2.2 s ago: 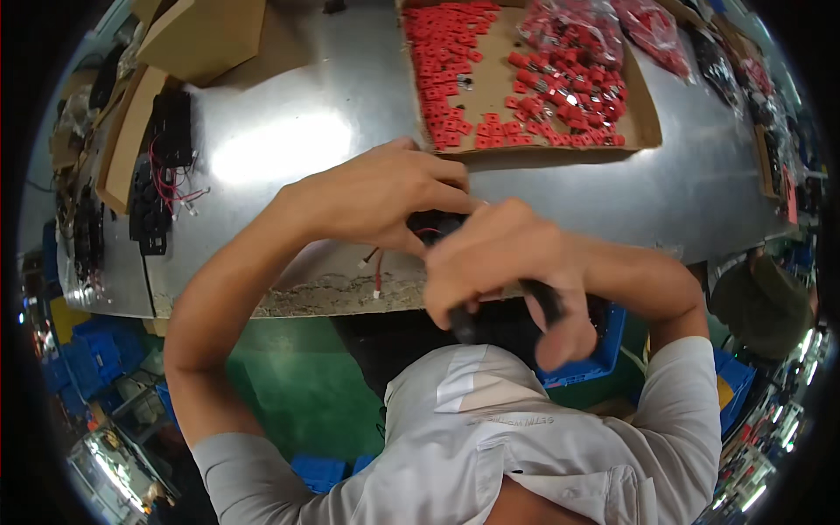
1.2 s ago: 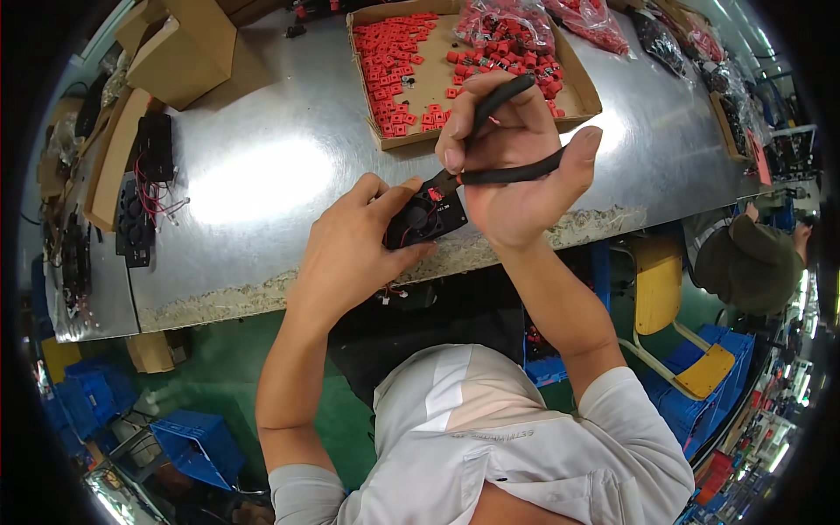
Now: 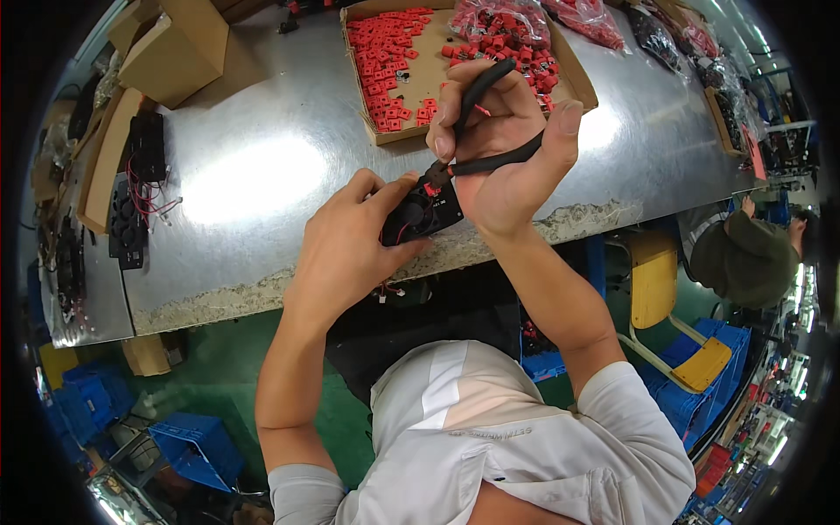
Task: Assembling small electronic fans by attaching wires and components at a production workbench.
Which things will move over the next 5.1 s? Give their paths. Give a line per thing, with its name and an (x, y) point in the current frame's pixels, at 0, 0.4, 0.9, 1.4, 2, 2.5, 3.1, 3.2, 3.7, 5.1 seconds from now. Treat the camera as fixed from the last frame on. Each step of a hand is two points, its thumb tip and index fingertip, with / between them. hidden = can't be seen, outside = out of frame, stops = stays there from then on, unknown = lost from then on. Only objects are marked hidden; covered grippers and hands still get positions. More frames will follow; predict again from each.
black-handled cutting pliers: (453, 164) (453, 165) (456, 162) (449, 160) (450, 160) (466, 177) (442, 210) (448, 184) (466, 169) (480, 198)
black dual-fan panel with wires: (413, 215) (414, 215) (416, 216) (412, 211) (413, 212) (424, 225) (371, 197) (408, 214) stops
left hand: (419, 245)/(412, 178) (419, 245)/(412, 178) (417, 243)/(411, 178) (417, 242)/(410, 176) (417, 244)/(410, 176) (425, 256)/(418, 193) (380, 229)/(404, 183) (386, 236)/(405, 184) (411, 251)/(402, 182) (419, 247)/(402, 185)
right hand: (597, 111)/(446, 75) (588, 116)/(444, 79) (601, 103)/(449, 70) (563, 90)/(443, 74) (580, 92)/(438, 71) (580, 100)/(438, 114) (506, 264)/(380, 245) (582, 172)/(385, 193) (632, 129)/(462, 68) (653, 229)/(504, 131)

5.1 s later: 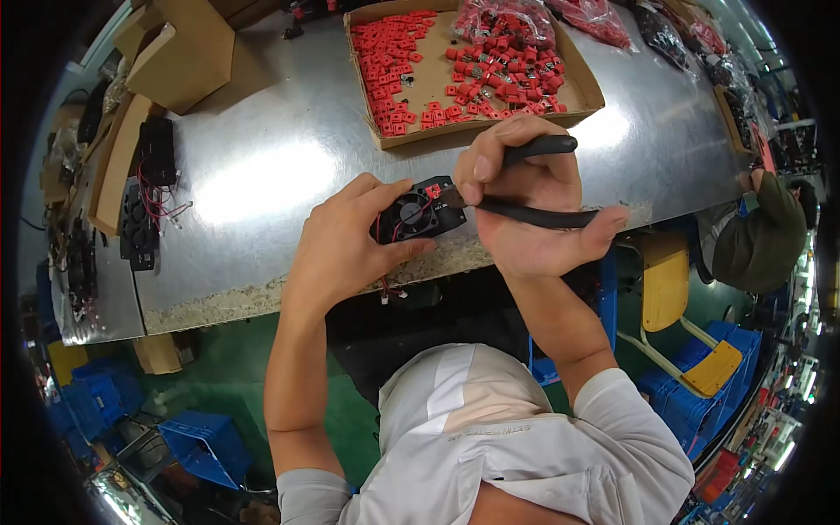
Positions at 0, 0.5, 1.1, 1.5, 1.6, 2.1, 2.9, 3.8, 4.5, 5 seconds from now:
black-handled cutting pliers: (483, 201) (476, 205) (463, 132) (515, 167) (530, 125) (544, 162) stops
black dual-fan panel with wires: (411, 215) (409, 217) (408, 223) (421, 216) (418, 216) (432, 212) (629, 150) hidden hidden hidden
black dual-fan panel with wires: (157, 151) (157, 151) (157, 151) (157, 151) (157, 151) (157, 151) (157, 151) (157, 151) (157, 138) (333, 188)
red terminal connector: hidden hidden hidden hidden hidden hidden hidden hidden (503, 211) (349, 281)
left hand: (424, 249)/(407, 188) (424, 251)/(407, 190) (411, 249)/(405, 187) (419, 247)/(409, 187) (413, 247)/(405, 187) (433, 245)/(436, 170) (436, 265)/(444, 212) (598, 288)/(609, 285) (159, 151)/(154, 144) (348, 251)/(340, 206)
right hand: (657, 231)/(502, 133) (644, 222)/(484, 144) (527, 86)/(446, 104) (619, 121)/(514, 74) (548, 136)/(506, 86) (488, 201)/(480, 165) (659, 172)/(652, 157) (543, 45)/(551, 31) (513, 216)/(510, 186) (366, 291)/(344, 271)

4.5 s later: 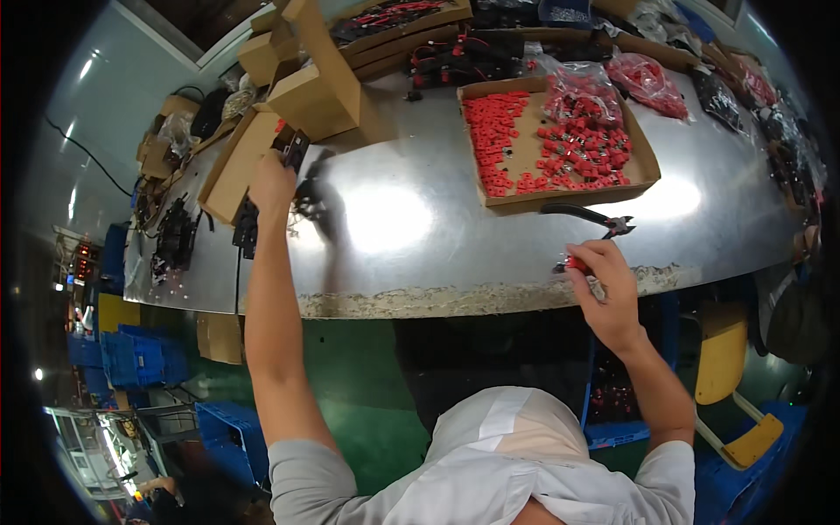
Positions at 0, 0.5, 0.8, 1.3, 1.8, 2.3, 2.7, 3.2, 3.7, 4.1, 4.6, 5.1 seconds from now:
black dual-fan panel with wires: (289, 155) (445, 229) (447, 232) (412, 191) (476, 256) (462, 237) (444, 246) (460, 264) (465, 266) (480, 282) (478, 262) (486, 262)
red terminal connector: (572, 264) (449, 299) (508, 265) (480, 267) (510, 246) (493, 292) (466, 342) (504, 265) (494, 241) (510, 262) (513, 242) (508, 247)
left hand: (288, 166)/(284, 159) (449, 281)/(449, 244) (446, 247)/(459, 199) (383, 196)/(392, 191) (464, 291)/(462, 206) (460, 242)/(453, 195) (462, 246)/(448, 209) (470, 263)/(465, 203) (468, 283)/(461, 226) (502, 324)/(486, 242) (500, 289)/(498, 232) (482, 294)/(492, 243)
right hand: (580, 269)/(579, 244) (460, 310)/(448, 290) (514, 279)/(508, 256) (484, 282)/(478, 258) (510, 258)/(503, 236) (497, 298)/(489, 282) (482, 343)/(470, 325) (509, 278)/(496, 255) (499, 255)/(496, 228) (505, 279)/(510, 257) (598, 250)/(581, 244) (527, 261)/(523, 239)

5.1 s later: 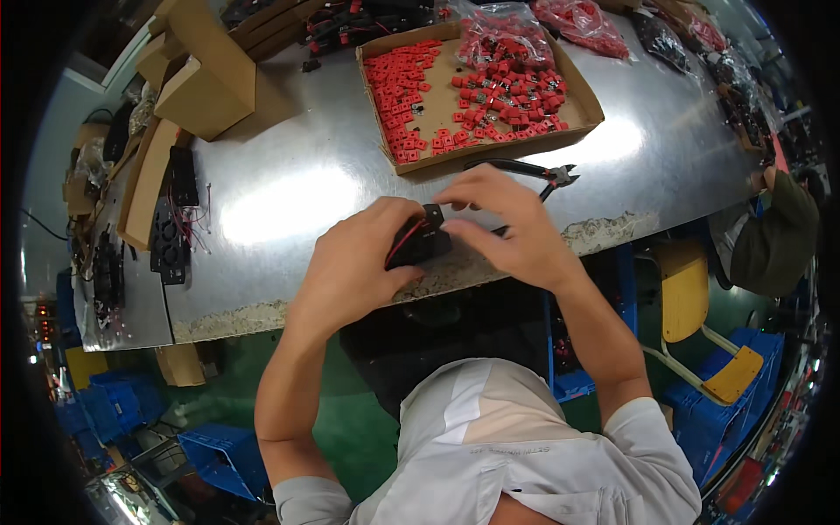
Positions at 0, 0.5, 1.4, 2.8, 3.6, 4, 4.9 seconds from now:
black-handled cutting pliers: (547, 177) (547, 177) (547, 177) (547, 177) (547, 177) (547, 177) (532, 203)
right hand: (455, 233)/(447, 208) (441, 230)/(438, 213) (423, 245)/(417, 229) (428, 253)/(418, 234) (441, 228)/(436, 214) (442, 233)/(433, 214) (511, 230)/(517, 162)

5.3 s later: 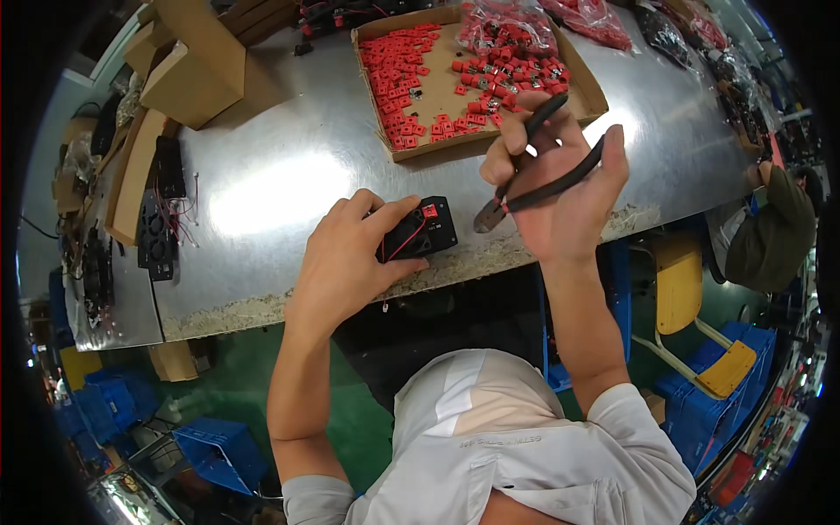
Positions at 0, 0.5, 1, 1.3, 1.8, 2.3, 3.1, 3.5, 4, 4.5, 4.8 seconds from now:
black-handled cutting pliers: (508, 201) (463, 195) (460, 193) (466, 198) (463, 202) (460, 204) (472, 216) (453, 252) (495, 189) (461, 189) (458, 191)
black dual-fan panel with wires: (409, 231) (412, 233) (412, 233) (414, 232) (413, 231) (413, 232) (411, 240) (411, 230) (423, 227) (432, 230) (431, 229)
red terminal connector: (429, 210) (432, 212) (431, 213) (432, 210) (431, 210) (430, 209) (433, 220) (439, 215) (447, 208) stops
left hand: (414, 266)/(411, 204) (417, 266)/(414, 204) (417, 266)/(414, 203) (416, 265)/(412, 202) (419, 265)/(413, 202) (415, 263)/(412, 200) (411, 269)/(417, 209) (395, 251)/(437, 208) (430, 265)/(432, 201) (439, 260)/(426, 198) (438, 260)/(425, 200)
right hand: (641, 132)/(517, 100) (578, 119)/(446, 138) (583, 118)/(448, 137) (617, 143)/(464, 101) (616, 158)/(481, 108) (607, 163)/(474, 118) (609, 196)/(465, 181) (496, 301)/(408, 285) (649, 136)/(505, 91) (594, 133)/(454, 104) (581, 130)/(445, 106)

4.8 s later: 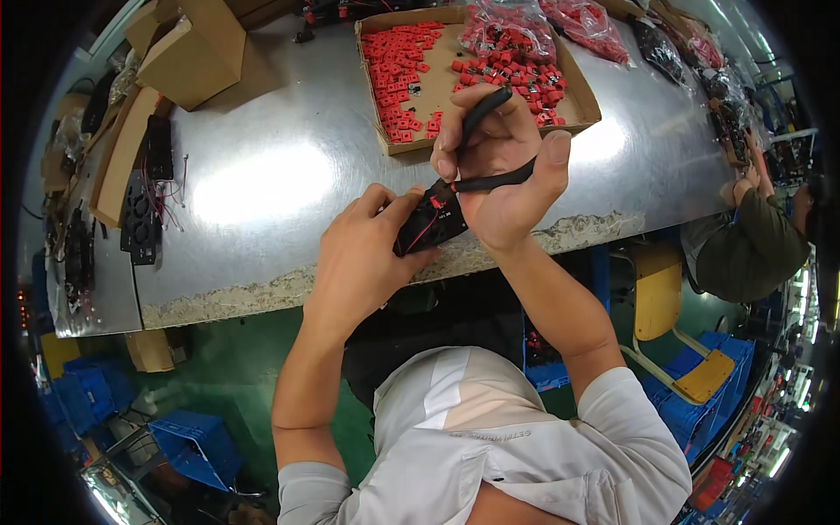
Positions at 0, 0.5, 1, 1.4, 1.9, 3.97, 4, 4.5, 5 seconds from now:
black-handled cutting pliers: (457, 184) (456, 175) (456, 202) (506, 186) (469, 177) (477, 201) (475, 197) (534, 179) hidden
black dual-fan panel with wires: (423, 223) (422, 223) (388, 206) (414, 216) (423, 222) (420, 216) (422, 216) (358, 209) (516, 202)
left hand: (428, 254)/(418, 194) (427, 252)/(420, 191) (396, 241)/(413, 197) (415, 253)/(428, 190) (424, 254)/(423, 188) (434, 243)/(423, 184) (434, 242)/(425, 183) (369, 232)/(348, 179) (506, 233)/(518, 146)
right hand: (581, 132)/(450, 101) (545, 91)/(438, 106) (526, 119)/(408, 221) (661, 140)/(508, 92) (614, 130)/(470, 88) (623, 202)/(490, 130) (617, 186)/(482, 124) (443, 201)/(457, 129) (533, 180)/(515, 161)

